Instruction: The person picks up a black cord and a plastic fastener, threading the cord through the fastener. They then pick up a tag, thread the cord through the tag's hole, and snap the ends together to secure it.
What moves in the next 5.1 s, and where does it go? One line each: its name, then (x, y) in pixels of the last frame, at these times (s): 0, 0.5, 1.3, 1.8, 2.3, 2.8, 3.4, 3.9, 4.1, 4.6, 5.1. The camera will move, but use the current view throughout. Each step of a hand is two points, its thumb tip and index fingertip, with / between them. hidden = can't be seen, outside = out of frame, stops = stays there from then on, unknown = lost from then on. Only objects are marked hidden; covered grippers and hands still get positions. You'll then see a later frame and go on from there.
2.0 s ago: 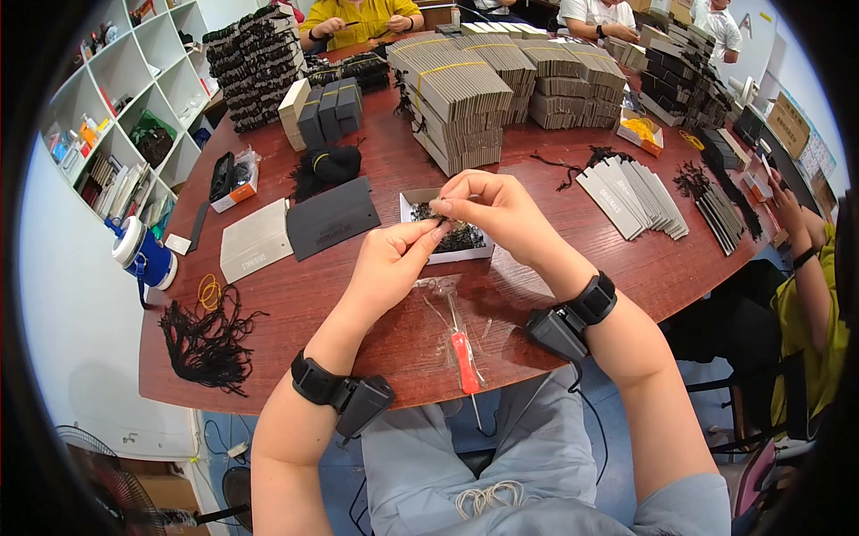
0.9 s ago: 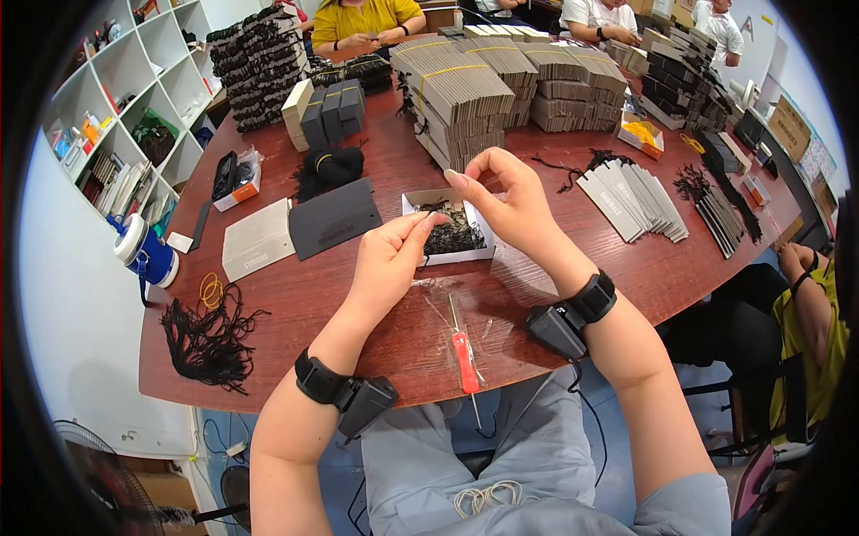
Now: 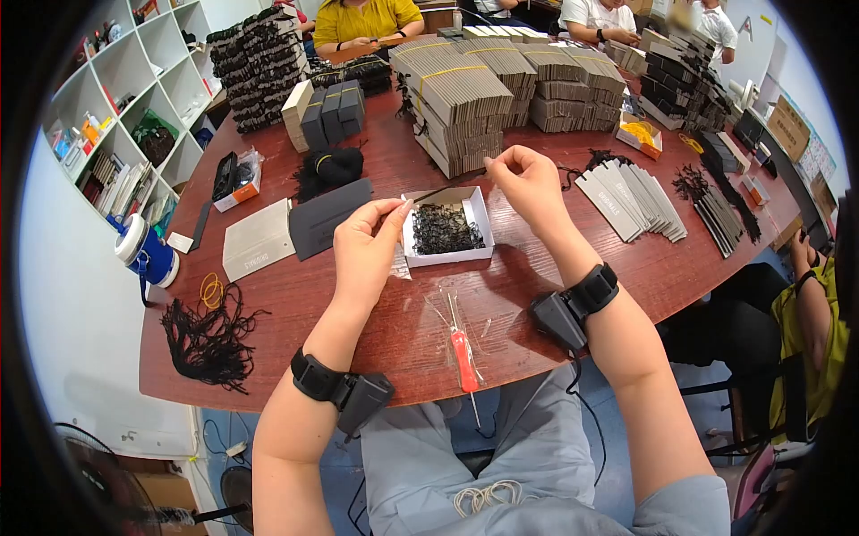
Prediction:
black cord with fastener: (448, 184) (426, 210) (473, 168) (473, 166) (472, 168) (471, 163) (517, 464) (480, 423) (478, 422) (494, 428) (486, 407)
light gray paper tag: (260, 253) (260, 253) (299, 224) (355, 226) (341, 215) (405, 362) (487, 480) (467, 440) (469, 438) (464, 409) (467, 412)
dark gray paper tag: (319, 239) (319, 239) (319, 239) (381, 218) (371, 231) (440, 358) (512, 475) hidden hidden hidden hidden
left hand: (408, 207)/(411, 205) (418, 219)/(417, 202) (278, 245)/(278, 219) (334, 247)/(334, 226) (329, 238)/(326, 210) (404, 394)/(394, 349) (484, 492)/(476, 469) (470, 455)/(453, 429) (469, 455)/(450, 432) (463, 424)/(443, 407) (467, 424)/(457, 410)
right hand: (484, 168)/(494, 170) (432, 208)/(430, 227) (480, 152)/(475, 181) (478, 152)/(474, 177) (479, 153)/(473, 177) (478, 150)/(474, 185) (526, 462)/(527, 473) (495, 428)/(493, 441) (492, 425)/(491, 433) (501, 424)/(501, 425) (498, 402)/(496, 412)

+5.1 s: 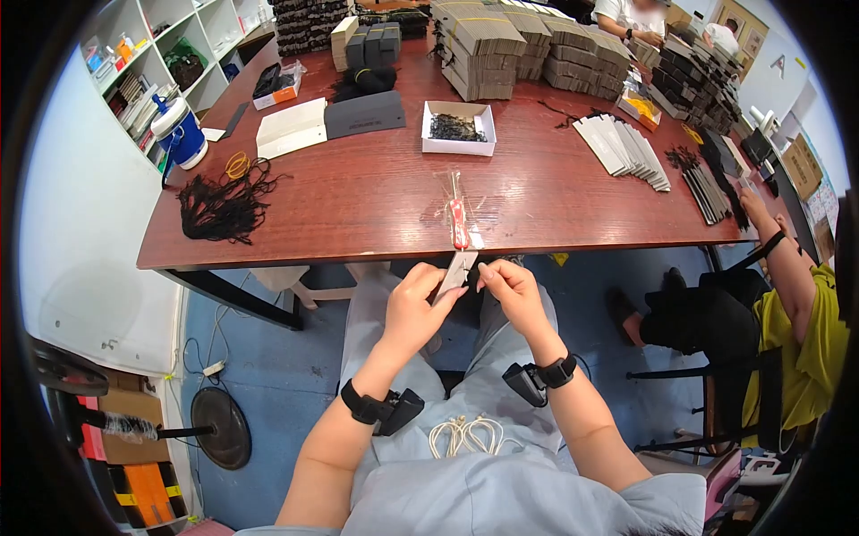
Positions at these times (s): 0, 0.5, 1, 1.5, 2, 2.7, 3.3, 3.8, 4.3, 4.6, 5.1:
black cord with fastener: (472, 275) (468, 286) (515, 284) (489, 306) (514, 279) (449, 246) (586, 177) hidden hidden hidden hidden
light gray paper tag: (455, 275) (471, 315) (460, 321) (461, 326) (457, 341) (439, 314) (564, 122) (613, 142) (593, 138) stops
dark gray paper tag: hidden (471, 302) (459, 334) (445, 371) (443, 380) hidden hidden hidden hidden hidden hidden
black cord: hidden hidden hidden hidden hidden hidden hidden hidden (264, 178) (212, 125) (308, 96)
left hand: (453, 290)/(446, 273) (454, 323)/(467, 308) (458, 333)/(464, 318) (464, 337)/(472, 325) (453, 343)/(465, 336) (442, 305)/(462, 302) (399, 276)/(407, 250) (277, 233)/(281, 217) (262, 159)/(254, 164) (215, 24)/(214, 34) (401, 21)/(402, 38)
right hand: (485, 269)/(481, 284) (475, 285)/(467, 285) (557, 268)/(549, 279) (487, 328)/(475, 267) (553, 245)/(549, 233) (530, 198)/(529, 180) (581, 161)/(580, 169) (618, 151)/(626, 140) (580, 158)/(581, 151) (596, 148)/(594, 143) (505, 93)/(502, 98)

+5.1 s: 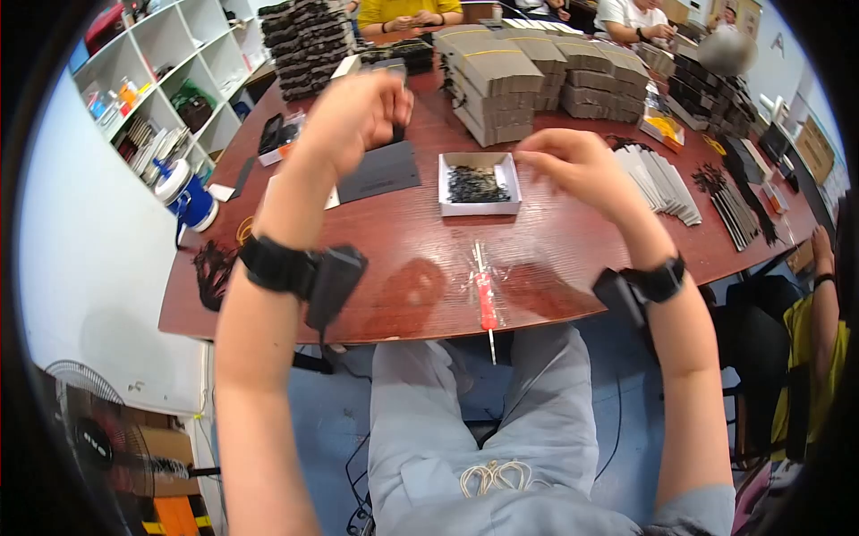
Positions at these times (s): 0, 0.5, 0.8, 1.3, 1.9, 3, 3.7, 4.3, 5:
black cord: (308, 172) (427, 145) (422, 173) (438, 189) (429, 197) (430, 198) (428, 214) (459, 163) (455, 173)
small black fastener: hidden hidden hidden hidden hidden (470, 181) (476, 156) (466, 157) (456, 160)
left hand: (399, 78)/(403, 99) (393, 135)/(396, 144) (397, 148)/(398, 157) (425, 161)/(414, 137) (431, 161)/(432, 174) (441, 173)/(430, 176) (440, 180)/(438, 177) (456, 176)/(456, 168) (458, 179)/(459, 173)
right hand: (528, 157)/(524, 159) (471, 196)/(471, 177) (473, 178)/(473, 174) (476, 165)/(476, 172) (479, 155)/(470, 163) (478, 181)/(480, 174) (482, 151)/(483, 159) (475, 153)/(478, 162) (471, 158)/(472, 165)

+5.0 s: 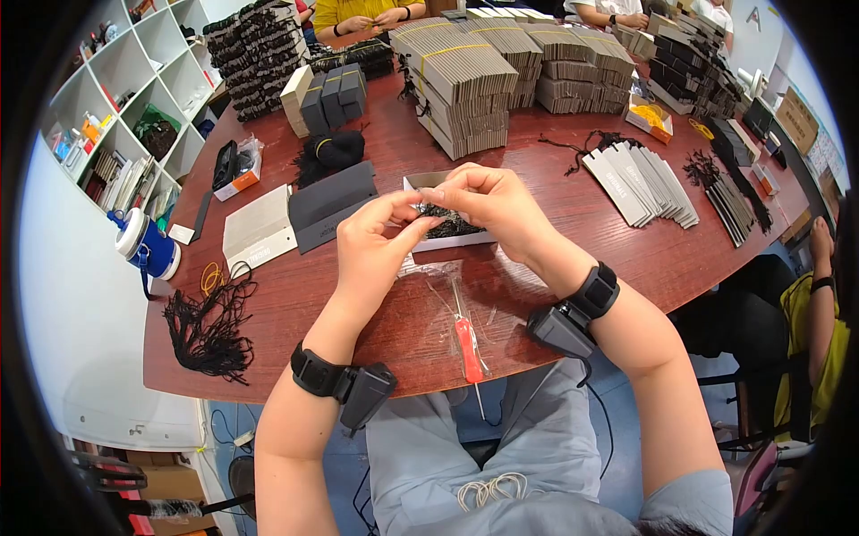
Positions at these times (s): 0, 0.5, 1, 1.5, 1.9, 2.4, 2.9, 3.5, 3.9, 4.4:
black cord: (419, 209) (392, 231) (380, 203) (435, 232) (435, 245) (429, 253) (443, 225) (437, 227) (420, 238) (409, 222)
small black fastener: (419, 196) (393, 265) (403, 221) (425, 188) (433, 188) hidden hidden hidden hidden hidden
left hand: (423, 216)/(424, 208) (387, 186)/(388, 186) (378, 184)/(382, 185) (423, 213)/(429, 214) (426, 208)/(435, 217) (436, 226)/(448, 226) (428, 221)/(436, 205) (423, 231)/(431, 223) (427, 218)/(434, 208) (405, 202)/(419, 195)
right hand: (436, 193)/(438, 199) (423, 267)/(409, 261) (422, 229)/(413, 223) (445, 180)/(424, 179) (445, 178)/(434, 154) (450, 190)/(437, 185) (441, 199)/(434, 196) (437, 196)/(435, 193) (430, 207)/(431, 197) (437, 204)/(430, 193)

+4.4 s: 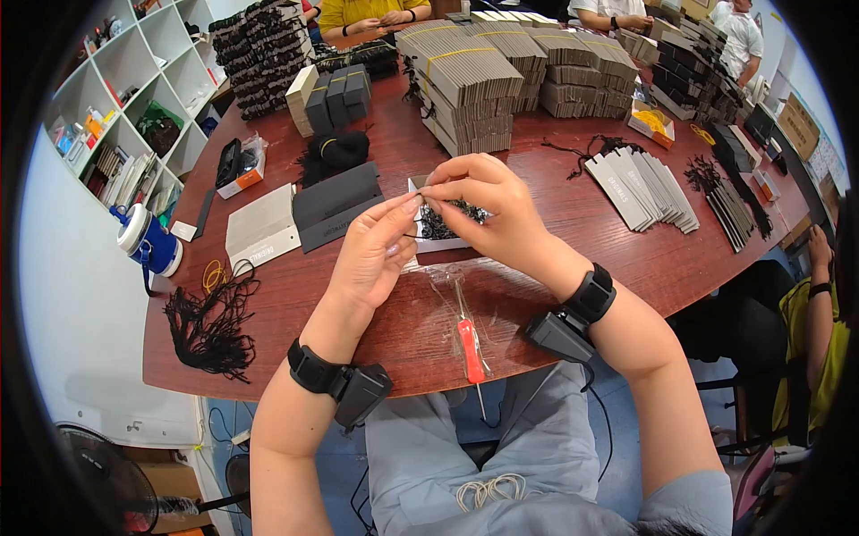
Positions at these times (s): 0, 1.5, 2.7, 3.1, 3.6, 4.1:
black cord: (415, 222) (418, 210) (419, 213) (426, 196) stops
right hand: (443, 206)/(436, 194) (440, 195)/(440, 191) stops

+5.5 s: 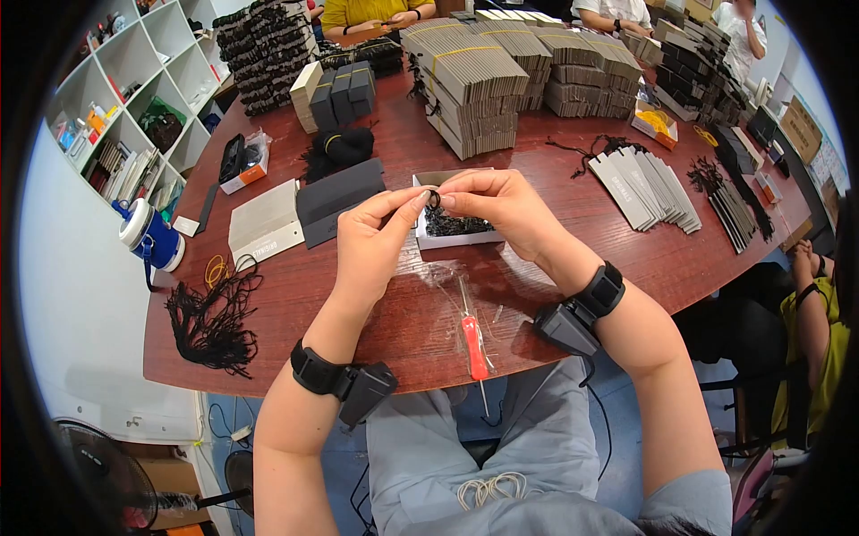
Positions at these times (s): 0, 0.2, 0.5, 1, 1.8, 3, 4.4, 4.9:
black cord: (432, 200) (430, 202) (429, 203) (430, 203) (431, 202) (400, 199) (398, 199) (404, 215)
left hand: (421, 199)/(427, 188) (417, 199)/(426, 188) (417, 198)/(427, 188) (417, 198)/(424, 187) (413, 195)/(425, 187) (368, 177)/(380, 181) (365, 172)/(381, 180) (379, 176)/(397, 184)
right hand: (446, 198)/(437, 195) (445, 199)/(436, 196) (446, 197)/(437, 193) (446, 194)/(434, 193) (444, 198)/(437, 197) (441, 203)/(430, 203) (441, 214)/(433, 214) (426, 217)/(412, 219)

